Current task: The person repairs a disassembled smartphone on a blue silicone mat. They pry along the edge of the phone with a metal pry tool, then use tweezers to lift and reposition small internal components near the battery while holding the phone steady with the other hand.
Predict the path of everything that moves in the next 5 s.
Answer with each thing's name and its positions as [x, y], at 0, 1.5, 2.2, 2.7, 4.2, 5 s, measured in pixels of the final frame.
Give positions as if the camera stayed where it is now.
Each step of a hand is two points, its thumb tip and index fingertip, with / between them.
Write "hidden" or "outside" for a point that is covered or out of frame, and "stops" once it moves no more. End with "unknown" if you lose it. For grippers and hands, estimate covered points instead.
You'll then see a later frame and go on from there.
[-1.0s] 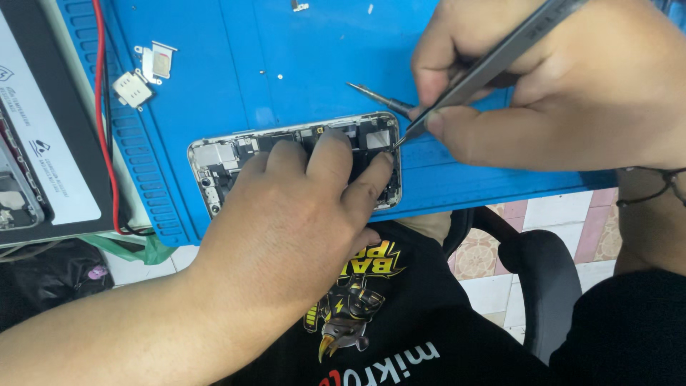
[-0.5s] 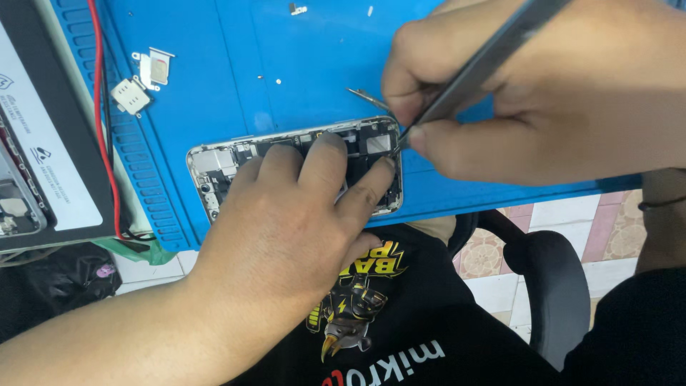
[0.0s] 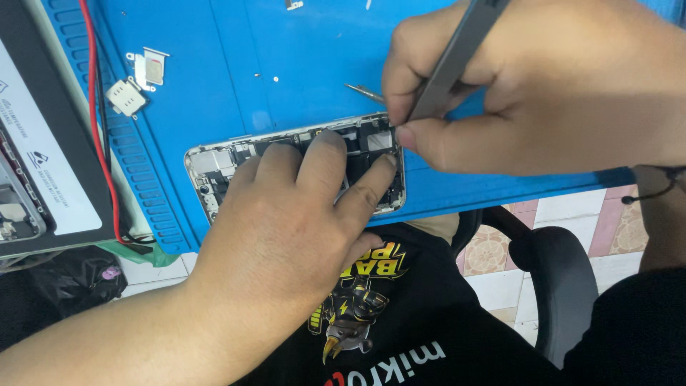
metal tweezers: [454, 58] [449, 58] [525, 72] [521, 74] [482, 235] [458, 254]
left hand: [374, 251]/[388, 154] [375, 247]/[390, 156] [380, 249]/[388, 158] [378, 244]/[389, 158] [367, 205]/[377, 152] [366, 204]/[387, 147]
right hand: [412, 145]/[407, 117] [406, 145]/[410, 123] [414, 152]/[419, 135] [427, 156]/[428, 131] [436, 211]/[472, 195] [432, 223]/[442, 221]

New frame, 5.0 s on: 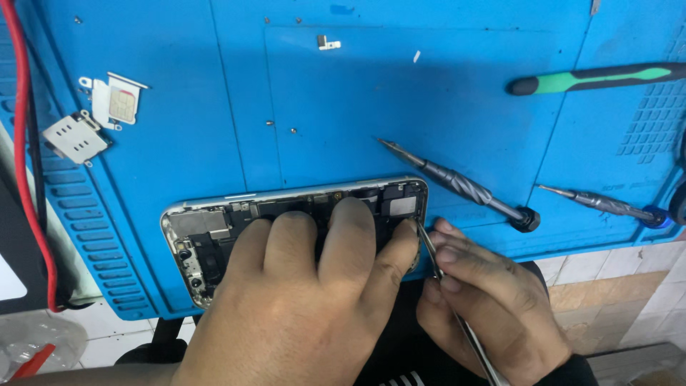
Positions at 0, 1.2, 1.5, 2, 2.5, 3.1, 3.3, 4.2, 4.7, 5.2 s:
metal tweezers: [459, 316] [459, 321] [506, 318] [504, 317] [509, 315] [507, 330] [501, 329] outside [565, 124] [596, 168]
opened smartphone with exposed battery: [295, 241] [289, 240] [290, 240] [290, 240] [289, 240] [296, 237] [295, 237] [297, 244] [304, 257] [302, 315]
left hand: [371, 266]/[400, 207] [362, 270]/[388, 210] [359, 272]/[391, 209] [360, 277]/[389, 214] [379, 312]/[389, 223] [360, 300]/[387, 220] [362, 294]/[389, 219] outside/[380, 300] [235, 329]/[201, 221] outside/[174, 358]
right hand: [431, 277]/[444, 280] [414, 285]/[440, 280] [436, 281]/[475, 265] [432, 273]/[473, 258] [440, 276]/[478, 260] [434, 271]/[475, 254] [430, 270]/[470, 256] [592, 233]/[608, 217] [573, 168]/[600, 131] [476, 270]/[507, 231]

